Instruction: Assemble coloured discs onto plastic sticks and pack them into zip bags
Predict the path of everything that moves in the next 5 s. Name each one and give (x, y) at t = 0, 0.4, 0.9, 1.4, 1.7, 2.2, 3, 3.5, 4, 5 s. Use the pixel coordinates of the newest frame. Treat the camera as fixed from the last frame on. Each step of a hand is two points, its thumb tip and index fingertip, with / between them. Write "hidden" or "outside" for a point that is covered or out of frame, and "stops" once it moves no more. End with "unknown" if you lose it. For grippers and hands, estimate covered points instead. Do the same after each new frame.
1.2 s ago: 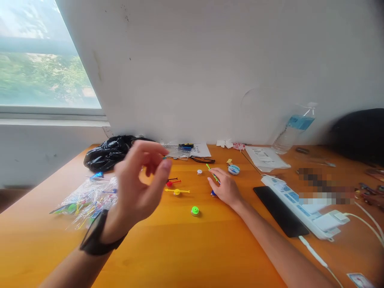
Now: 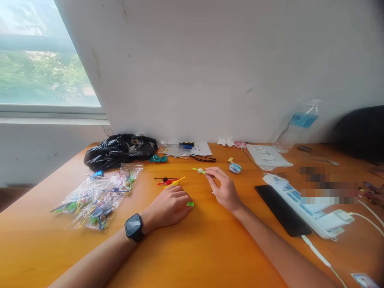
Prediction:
green plastic stick: (199, 170) (186, 190) (189, 197) (192, 196) (191, 197) stops
left hand: (191, 207)/(192, 206) (187, 198)/(176, 203) (190, 201)/(187, 202) (191, 200)/(189, 205) (191, 201)/(189, 205) (193, 203)/(187, 209) (184, 194)/(190, 189) (186, 194)/(187, 196) (182, 188)/(186, 183) (180, 185)/(185, 179)
right hand: (209, 175)/(203, 175) (198, 190)/(193, 192) (192, 197)/(191, 195) (194, 196)/(194, 196) (196, 197)/(195, 197) (196, 198)/(195, 198) (199, 182)/(199, 186) (200, 181)/(199, 185) (212, 168)/(211, 178) (217, 176)/(217, 177)

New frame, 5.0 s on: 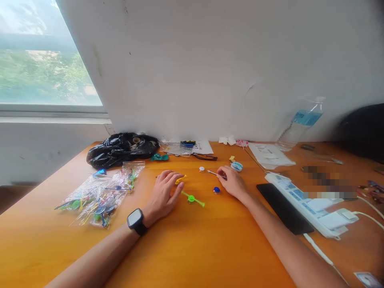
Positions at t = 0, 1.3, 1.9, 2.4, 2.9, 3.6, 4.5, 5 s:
green plastic disc: (191, 198) (191, 198) (191, 198) (191, 198) (191, 198) (177, 186) (177, 181) (178, 181)
green plastic stick: (193, 198) (193, 198) (193, 198) (193, 198) (192, 197) (177, 185) (181, 180) (178, 180)
blue plastic disc: (217, 190) (217, 190) (217, 190) (216, 190) (204, 197) (193, 191) (190, 194) (190, 194)
blue plastic stick: (212, 173) (212, 170) (215, 169) (214, 185) (211, 196) (202, 196) (195, 188) (194, 187)
yellow disc on a yellow stick: (178, 181) (178, 181) (178, 181) (178, 181) (178, 181) (184, 175) stops
red disc on a red stick: (168, 180) (168, 180) (168, 180) (168, 180) (168, 180) hidden (177, 174) hidden
left hand: (182, 184)/(187, 178) (182, 184)/(187, 178) (195, 212)/(198, 189) (195, 214)/(200, 191) (195, 212)/(199, 191) (180, 186)/(183, 176) (179, 183)/(178, 180) (180, 183)/(180, 180)
right hand: (219, 174)/(218, 176) (216, 174)/(215, 176) (218, 172)/(216, 170) (215, 181)/(217, 183) (204, 202)/(200, 198) (197, 195)/(192, 193) (198, 190)/(189, 187) (198, 188)/(191, 187)

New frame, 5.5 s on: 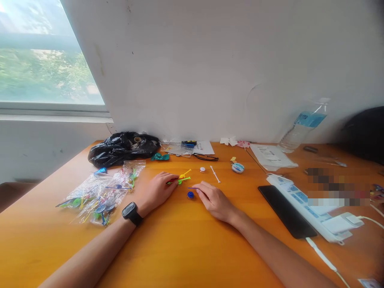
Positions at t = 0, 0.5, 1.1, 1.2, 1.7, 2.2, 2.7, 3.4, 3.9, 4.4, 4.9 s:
blue plastic stick: (193, 187) (197, 184) (201, 180) (198, 177) (196, 180) (196, 180) (197, 178) (191, 181) hidden hidden hidden
left hand: (178, 181)/(180, 179) (183, 181)/(189, 178) (181, 181)/(184, 177) (182, 180)/(184, 177) (181, 181)/(184, 178) (181, 181)/(183, 177) (159, 163)/(163, 169) (185, 190)/(189, 182) (194, 213)/(191, 212) (194, 207)/(188, 205) (191, 202)/(184, 205)
right hand: (198, 190)/(190, 190) (196, 189)/(190, 191) (197, 178)/(194, 171) (196, 177)/(194, 171) (195, 178)/(194, 175) (195, 179)/(194, 176) (197, 178)/(196, 174) (196, 182)/(191, 183) (192, 192)/(191, 192) (190, 193)/(190, 194) (189, 193)/(190, 192)

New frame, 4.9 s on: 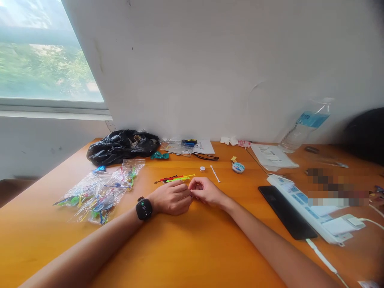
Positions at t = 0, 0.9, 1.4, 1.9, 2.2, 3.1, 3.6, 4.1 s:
blue plastic stick: hidden (196, 195) (195, 199) (193, 199) (195, 205) stops
left hand: (190, 201)/(184, 204) (192, 199)/(189, 198) (195, 201)/(189, 201) (195, 200)/(190, 201) (198, 209)/(198, 191) (199, 214)/(198, 190) (201, 220)/(201, 200) (201, 219)/(200, 200)
right hand: (189, 193)/(190, 191) (193, 195)/(192, 195) (195, 198)/(194, 200) (194, 198)/(195, 201) (200, 185)/(198, 188) (216, 178)/(214, 174) (217, 178)/(215, 178) (216, 175)/(213, 177)

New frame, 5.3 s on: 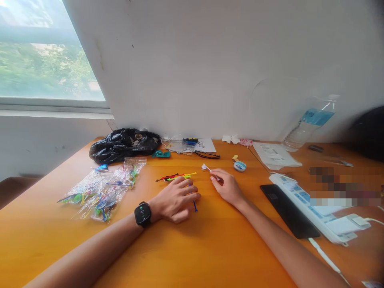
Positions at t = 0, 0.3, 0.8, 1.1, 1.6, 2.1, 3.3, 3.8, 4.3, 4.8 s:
blue plastic stick: (195, 206) (199, 200) (196, 186) (194, 177) (191, 175) stops
white plastic disc: (204, 167) (204, 167) (204, 167) (204, 167) (205, 170) (201, 181) hidden (193, 195) stops
white plastic stick: (208, 169) (209, 170) (210, 171) (210, 171) (210, 173) (208, 181) (203, 193) (196, 191) stops
left hand: (191, 209)/(199, 201) (191, 198)/(196, 198) (188, 188)/(193, 189) (188, 188)/(196, 183) (188, 187)/(194, 180) (192, 192)/(198, 179) (196, 196)/(190, 200) (193, 194)/(195, 191) (194, 196)/(190, 199) (195, 199)/(191, 202)
right hand: (212, 177)/(208, 174) (212, 177)/(207, 175) (212, 176)/(209, 177) (212, 176)/(209, 177) (214, 176)/(211, 180) (212, 182)/(210, 189) (199, 196)/(197, 198) (197, 191)/(197, 188) (196, 193)/(201, 194) (197, 193)/(201, 195)

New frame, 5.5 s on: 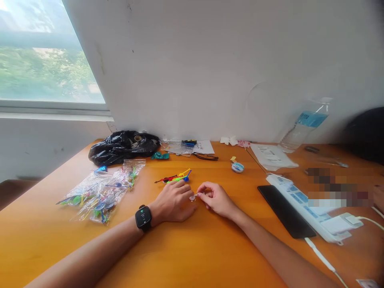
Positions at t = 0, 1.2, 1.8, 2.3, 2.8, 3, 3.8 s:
green plastic disc: (178, 179) (178, 179) (178, 179) (178, 179) (178, 179) (180, 181) (190, 191)
blue plastic stick: (188, 174) (188, 174) (188, 174) (188, 174) (188, 174) (190, 177) (197, 193)
white plastic disc: (192, 198) hidden (192, 195) (192, 195) (187, 189) (185, 187) hidden
white plastic stick: (195, 195) (194, 198) (194, 198) (194, 198) (194, 188) (189, 184) (196, 193)
yellow disc on a yellow stick: (181, 174) (181, 174) (181, 174) (181, 174) (181, 174) (185, 171) (194, 185)
left hand: (196, 204)/(194, 198) (198, 217)/(200, 196) (197, 212)/(200, 188) (196, 209)/(200, 190) (191, 197)/(195, 198) (189, 190)/(194, 185) (194, 196)/(199, 185)
right hand: (196, 192)/(200, 194) (207, 176)/(206, 187) (207, 176)/(206, 187) (207, 177)/(206, 187) (206, 178)/(205, 189) (205, 178)/(205, 189) (194, 199)/(190, 179)

